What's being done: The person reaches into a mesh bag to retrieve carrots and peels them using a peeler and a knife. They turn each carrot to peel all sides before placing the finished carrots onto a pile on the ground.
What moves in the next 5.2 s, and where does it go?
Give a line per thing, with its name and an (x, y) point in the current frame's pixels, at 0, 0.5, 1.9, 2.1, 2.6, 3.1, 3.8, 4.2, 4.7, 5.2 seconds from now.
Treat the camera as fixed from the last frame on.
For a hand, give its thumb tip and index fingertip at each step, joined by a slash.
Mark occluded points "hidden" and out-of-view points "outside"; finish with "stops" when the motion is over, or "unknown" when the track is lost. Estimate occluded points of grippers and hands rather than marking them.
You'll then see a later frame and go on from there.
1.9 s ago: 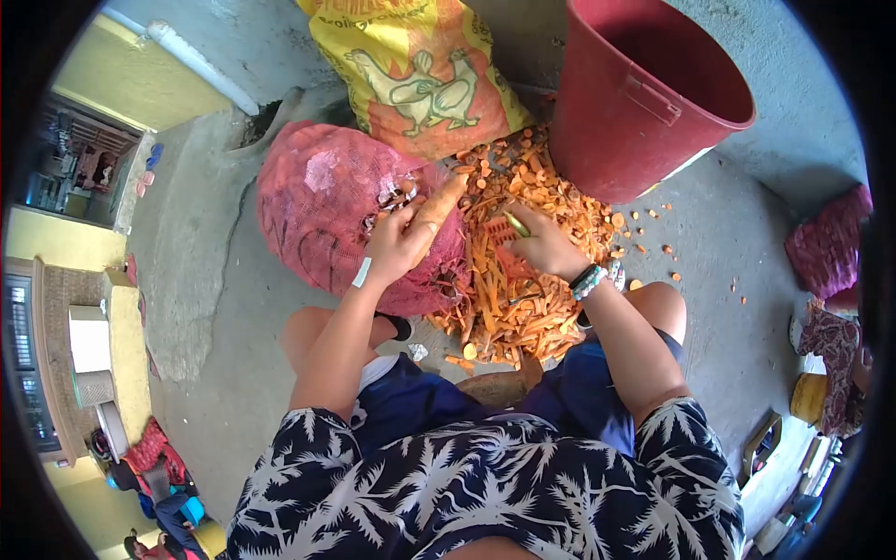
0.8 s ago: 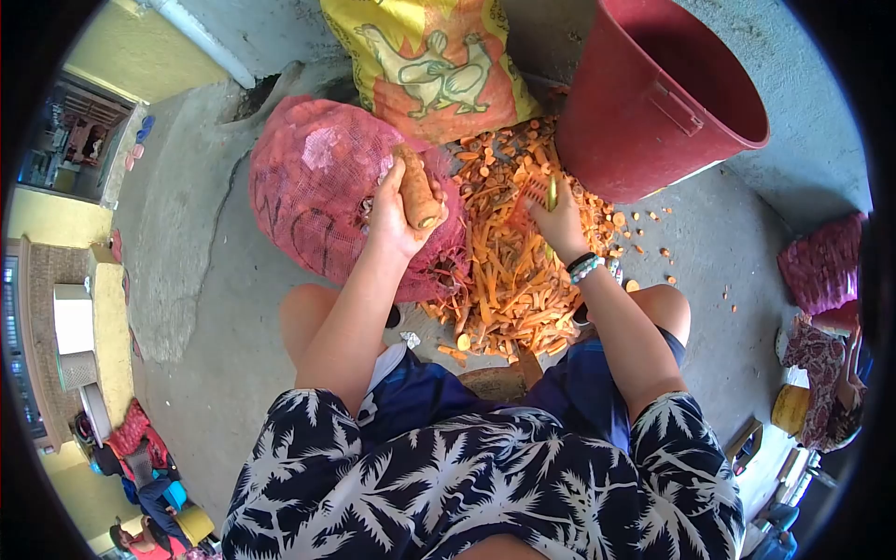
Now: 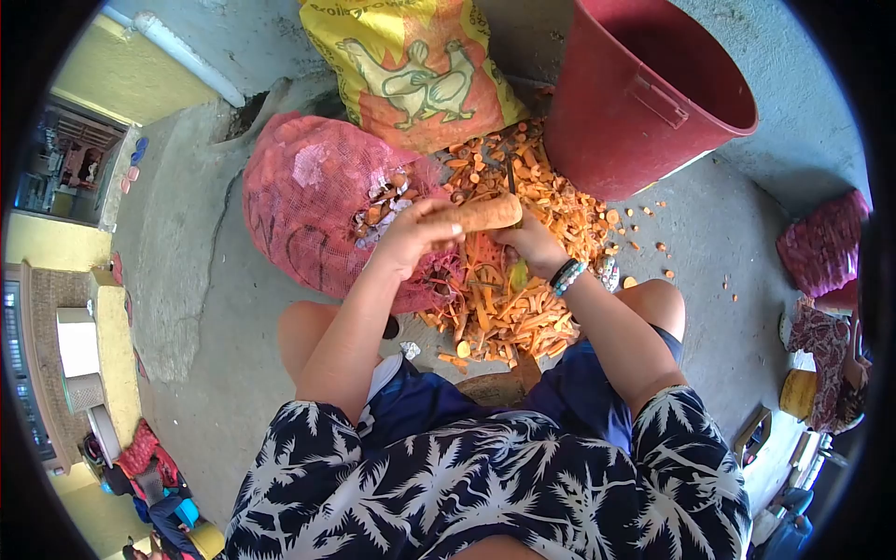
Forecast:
slender carrot: (472, 216) (465, 216) (469, 247) (429, 200) (427, 196) (467, 214) (483, 229) (456, 214) (468, 218) (458, 205)
orange plastic peeler: (487, 248) (516, 227) (520, 271) (524, 286) (490, 246) (506, 223) (587, 153) (531, 174) (576, 149) (506, 197)
green-handled knife: (514, 228) (529, 207) (510, 236) (503, 253) (514, 221) (539, 193) (619, 160) (571, 181) (612, 157) (545, 197)
left hand: (448, 224)/(452, 206) (463, 218)/(470, 214) (461, 257)/(468, 248) (422, 206)/(444, 200) (425, 197)/(419, 181) (466, 242)/(466, 227) (480, 267)/(483, 235) (435, 205)/(461, 213) (442, 212)/(471, 222) (445, 207)/(466, 203)
right hand: (491, 239)/(486, 217) (519, 228)/(523, 191) (510, 254)/(500, 236) (512, 261)/(513, 254) (495, 239)/(494, 234) (511, 207)/(502, 197) (581, 147)/(606, 144) (534, 176)/(555, 161) (573, 147)/(593, 140) (506, 198)/(527, 173)

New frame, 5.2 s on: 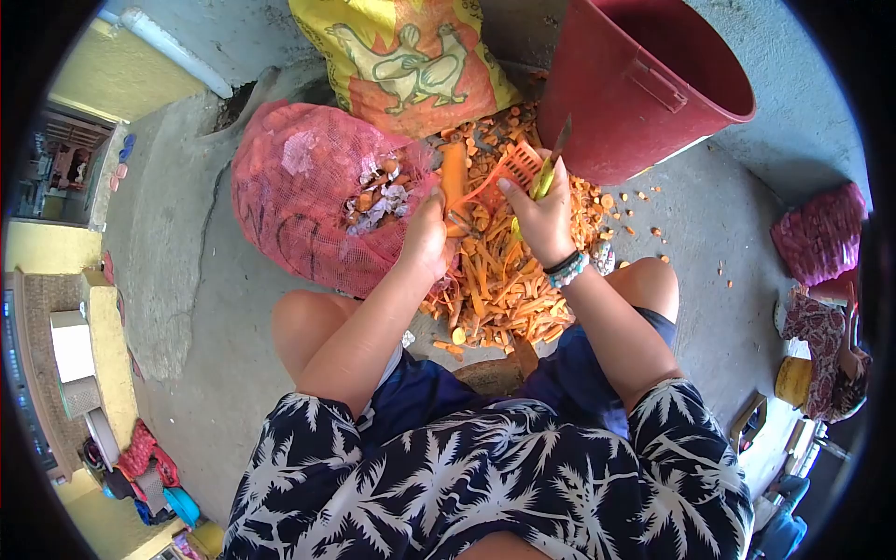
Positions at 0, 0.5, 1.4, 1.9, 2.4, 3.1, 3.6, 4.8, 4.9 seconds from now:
slender carrot: (454, 188) (455, 187) (451, 185) (470, 204) (454, 175) (478, 191) (471, 302) (459, 255) (458, 230)
orange plastic peeler: (504, 178) (513, 165) (511, 174) (519, 137) (548, 140) (552, 170) (571, 257) (537, 263) (537, 230)
green-handled knife: (545, 178) (557, 169) (556, 179) (555, 143) (582, 149) (588, 175) (599, 265) (570, 279) (578, 244)
left hand: (440, 190)/(462, 186) (438, 182)/(461, 181) (436, 176)/(457, 176) (445, 190)/(472, 197) (431, 167)/(460, 168) (469, 178)/(480, 181) (466, 289)/(478, 287) (444, 246)/(465, 245) (443, 222)/(462, 221)
right hand: (505, 179)/(526, 154) (515, 166)/(538, 145) (515, 174)/(538, 152) (519, 141)/(540, 124) (543, 141)/(571, 127) (552, 173)/(570, 160) (564, 262)/(580, 251) (543, 263)/(548, 261) (540, 235)/(550, 231)

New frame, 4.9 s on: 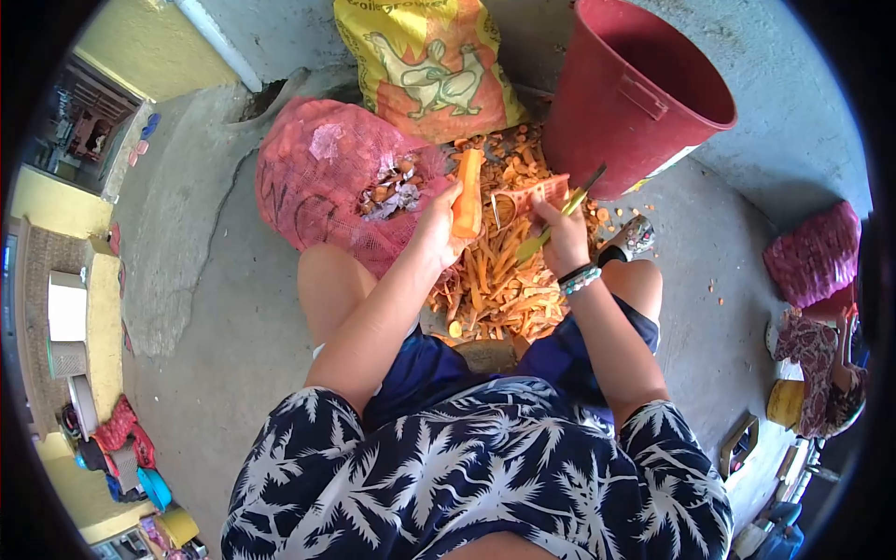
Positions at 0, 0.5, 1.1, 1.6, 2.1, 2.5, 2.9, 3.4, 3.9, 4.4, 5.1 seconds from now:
slender carrot: (468, 193) (466, 172) (470, 186) (470, 184) (475, 195) (464, 190) (485, 209) (471, 189) (474, 190) (470, 188) (477, 202)
orange plastic peeler: (533, 196) (506, 169) (516, 173) (512, 170) (534, 160) (513, 179) (557, 147) (512, 177) (534, 158) (510, 177) (513, 157)
green-handled knife: (567, 209) (543, 165) (552, 174) (542, 172) (568, 166) (545, 183) (581, 153) (545, 180) (568, 164) (544, 180) (543, 158)
left hand: (456, 184)/(472, 188) (459, 164)/(479, 166) (456, 176)/(474, 182) (457, 177)/(479, 179) (463, 185)/(480, 194) (454, 184)/(474, 184) (466, 196)/(486, 208) (460, 182)/(482, 182) (462, 183)/(480, 189) (458, 182)/(479, 179) (468, 185)/(483, 189)
right hand: (536, 200)/(544, 198) (509, 168)/(529, 149) (521, 171)/(538, 157) (513, 173)/(530, 158) (536, 161)/(554, 150) (513, 181)/(533, 170) (550, 144)/(566, 138) (511, 178)/(528, 164) (538, 155)/(554, 147) (510, 178)/(527, 162) (517, 156)/(539, 142)

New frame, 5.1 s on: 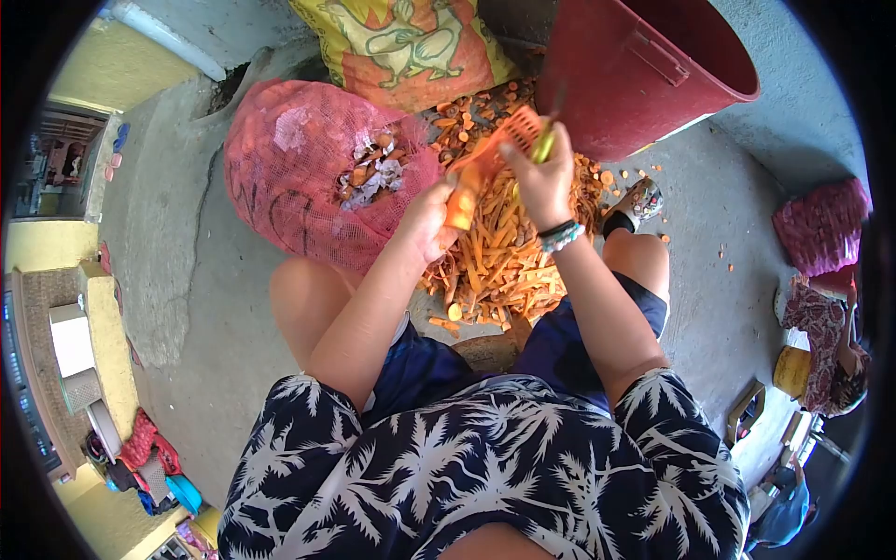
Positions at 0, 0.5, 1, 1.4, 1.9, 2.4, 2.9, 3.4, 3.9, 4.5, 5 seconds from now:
slender carrot: (463, 197) (445, 176) (457, 181) (483, 210) (478, 205) (451, 177) (486, 188) (500, 207) (486, 198) (486, 198) (477, 197)
orange plastic peeler: (504, 141) (588, 134) (567, 138) (597, 123) (577, 137) (565, 143) (568, 134) (604, 124) (545, 146) (582, 126) (520, 154)
green-handled knife: (543, 141) (619, 156) (604, 152) (635, 136) (616, 149) (599, 144) (597, 143) (636, 140) (588, 149) (584, 135) (555, 160)
left hand: (450, 179)/(469, 180) (432, 166)/(454, 170) (448, 164)/(470, 164) (488, 197)/(503, 192) (482, 201)/(502, 194) (453, 174)/(447, 164) (483, 221)/(493, 187) (510, 224)/(507, 222) (495, 222)/(486, 206) (490, 210)/(471, 195) (487, 222)/(467, 201)
right hand: (510, 141)/(536, 121) (592, 133)/(608, 135) (569, 138)/(587, 134) (594, 120)/(616, 116) (582, 136)/(599, 130) (565, 145)/(577, 132) (566, 136)/(581, 128) (600, 122)/(619, 117) (564, 136)/(579, 129) (582, 135)/(596, 117) (531, 150)/(556, 134)

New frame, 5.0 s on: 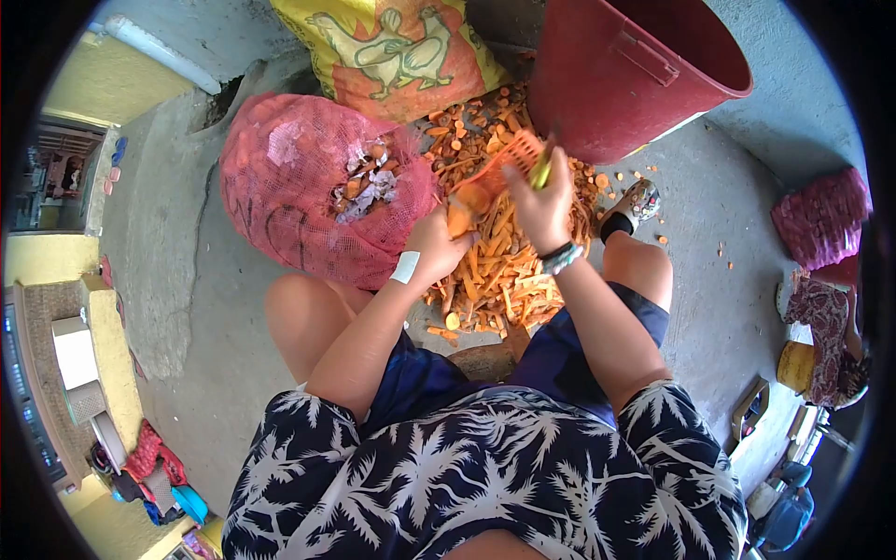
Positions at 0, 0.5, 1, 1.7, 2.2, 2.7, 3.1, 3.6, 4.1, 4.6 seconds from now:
slender carrot: (465, 210) (452, 217) outside hidden hidden hidden hidden hidden hidden hidden
orange plastic peeler: (505, 165) (594, 136) (554, 147) (537, 150) (520, 153) (516, 150) (510, 165) (513, 166) (510, 165) (489, 229)
green-handled knife: (542, 169) (628, 148) (576, 139) (558, 140) (537, 139) (535, 136) (529, 146) (530, 149) (528, 149) (513, 194)
thick unpeeled carrot: hidden hidden hidden hidden hidden hidden hidden hidden (372, 161) (414, 195)
left hand: (476, 235)/(456, 213) (465, 237)/(447, 226) outside (355, 195)/(352, 195) (307, 166)/(300, 169) (313, 161)/(308, 161) (305, 177)/(295, 169) (342, 155)/(332, 143) (369, 158)/(365, 153) (369, 164)/(388, 168)
right hand: (517, 161)/(542, 143) (590, 135)/(608, 136) (558, 146)/(571, 130) (540, 147)/(546, 133) (521, 147)/(530, 134) (517, 148)/(527, 135) (513, 159)/(523, 140) (516, 160)/(525, 145) (513, 163)/(521, 146) (495, 195)/(474, 195)

